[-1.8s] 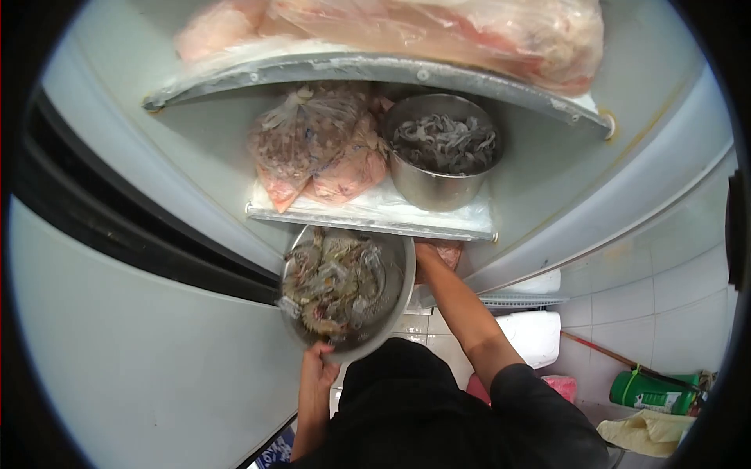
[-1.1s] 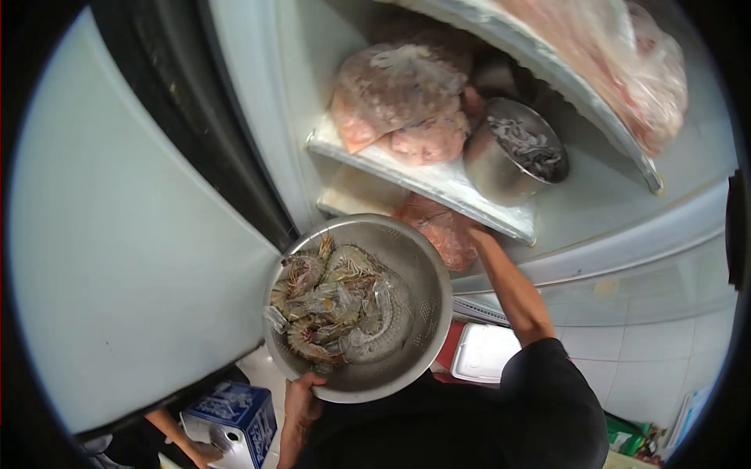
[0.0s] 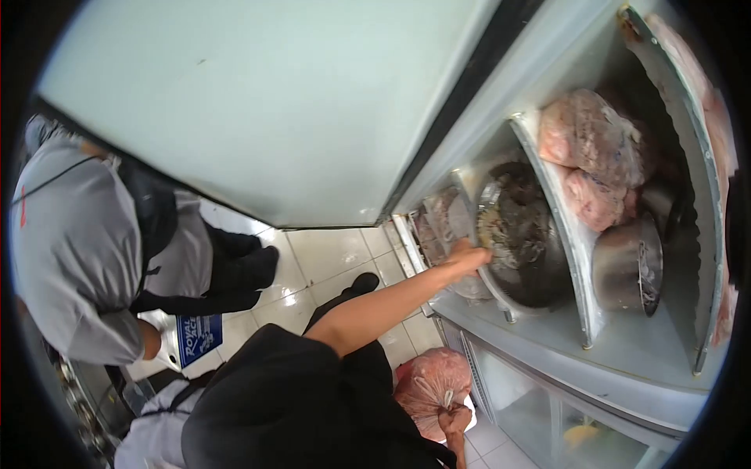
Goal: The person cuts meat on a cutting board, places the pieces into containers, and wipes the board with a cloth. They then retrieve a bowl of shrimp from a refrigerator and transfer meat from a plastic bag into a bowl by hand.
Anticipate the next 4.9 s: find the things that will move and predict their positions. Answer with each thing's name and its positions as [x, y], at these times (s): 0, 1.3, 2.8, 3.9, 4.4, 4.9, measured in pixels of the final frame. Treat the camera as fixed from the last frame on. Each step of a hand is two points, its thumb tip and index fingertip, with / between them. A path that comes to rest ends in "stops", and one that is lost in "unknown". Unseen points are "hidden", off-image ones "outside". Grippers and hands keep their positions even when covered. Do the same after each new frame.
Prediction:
plastic bag of sliced raw meat: [432, 390] hidden hidden [329, 159] [281, 93] [208, 31]
refrigerator door: [276, 106] [300, 48] outside outside hidden hidden
left hand: [493, 256]/[481, 248] [66, 240]/[84, 198] [238, 211]/[229, 216] [179, 147]/[177, 158] [174, 86]/[175, 93] [150, 68]/[150, 77]
right hand: [438, 404]/[444, 410] [434, 361]/[444, 362] [398, 301]/[408, 301] [312, 164]/[321, 161] [274, 103]/[283, 99] [211, 26]/[213, 25]

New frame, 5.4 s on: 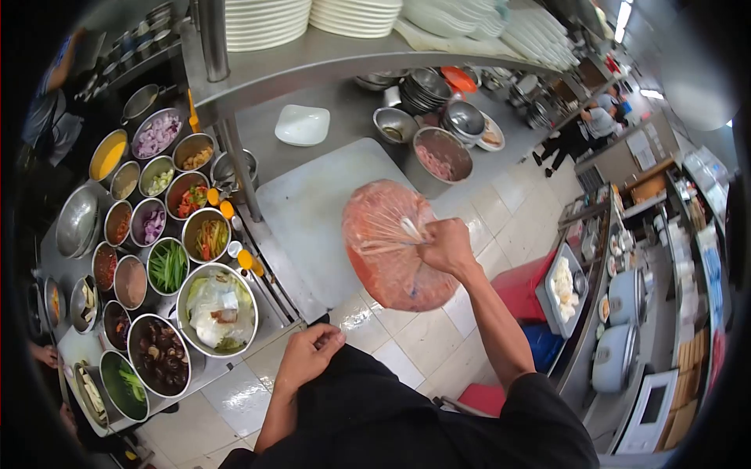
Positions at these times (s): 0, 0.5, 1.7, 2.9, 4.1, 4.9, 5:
plastic bag of sliced raw meat: [397, 246] [369, 180] [374, 188] [382, 185] [414, 179] [407, 181] [403, 179]
left hand: [343, 334]/[338, 331] [358, 197]/[345, 183] [316, 183]/[310, 187] [371, 180]/[368, 167] [368, 132]/[371, 141] [404, 127]/[394, 106] [402, 127]/[391, 105]
right hand: [427, 242]/[431, 241] [377, 184]/[383, 175] [377, 196]/[376, 180] [418, 189]/[422, 182] [398, 179]/[397, 167] [389, 196]/[373, 147] [384, 199]/[365, 150]

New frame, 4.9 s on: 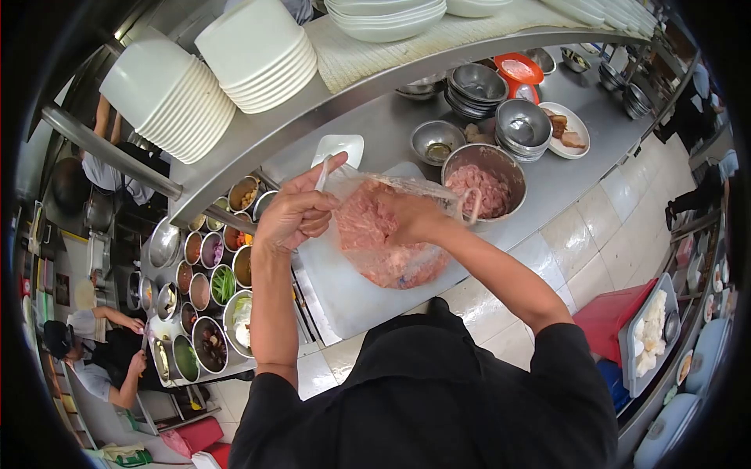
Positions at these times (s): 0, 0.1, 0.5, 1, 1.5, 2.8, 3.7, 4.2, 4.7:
plastic bag of sliced raw meat: [393, 234] [391, 232] [388, 235] [381, 230] [388, 226] [360, 239] [382, 223] stops
handful of raw meat slices: hidden hidden hidden [390, 217] [476, 137] hidden hidden hidden hidden
handful of raw meat slices: hidden hidden hidden hidden hidden [380, 224] [434, 142] [461, 180] hidden
left hand: [332, 198]/[345, 160] [332, 197]/[344, 160] [355, 185]/[360, 147] [333, 180]/[333, 144] [331, 188]/[330, 153] [311, 206]/[314, 167] [318, 185]/[318, 160] [322, 202]/[327, 168] [332, 211]/[340, 184]
right hand: [399, 240]/[379, 187] [394, 243]/[372, 190] [394, 224]/[375, 200] [383, 222]/[371, 197] [471, 156]/[459, 130] [383, 240]/[374, 228] [432, 161]/[418, 130] [458, 186]/[452, 169] [351, 244]/[336, 219]

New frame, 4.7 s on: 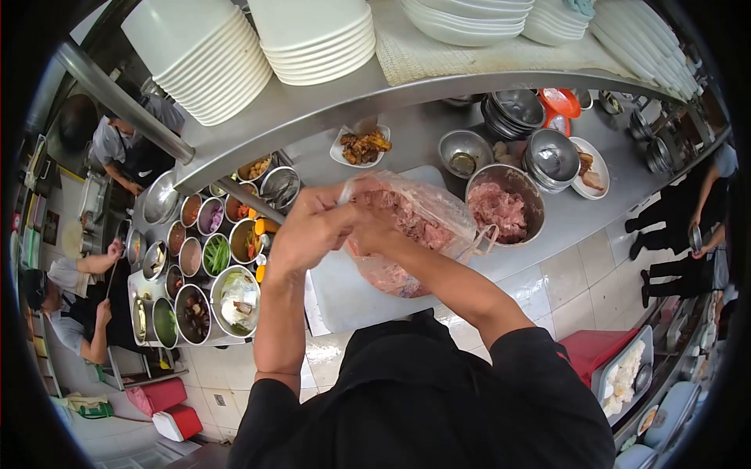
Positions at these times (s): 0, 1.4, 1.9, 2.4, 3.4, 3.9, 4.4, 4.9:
plastic bag of sliced raw meat: [408, 234] [405, 235] [399, 239] [403, 237] [389, 240] [377, 236] [402, 232] [392, 238]
handful of raw meat slices: hidden hidden hidden hidden hidden [410, 240] [490, 187] hidden
left hand: [363, 212]/[374, 183] [340, 181]/[351, 160] [359, 194]/[369, 171] [362, 192]/[370, 166] [353, 195]/[378, 189] [331, 179]/[359, 172] [329, 176]/[356, 168] [340, 181]/[363, 174]
right hand: [360, 240]/[349, 210] [484, 202]/[477, 185] [413, 220]/[406, 215] [372, 257]/[367, 247] [426, 259]/[410, 228] [409, 249]/[402, 233] [478, 193]/[474, 178] [466, 214]/[463, 191]

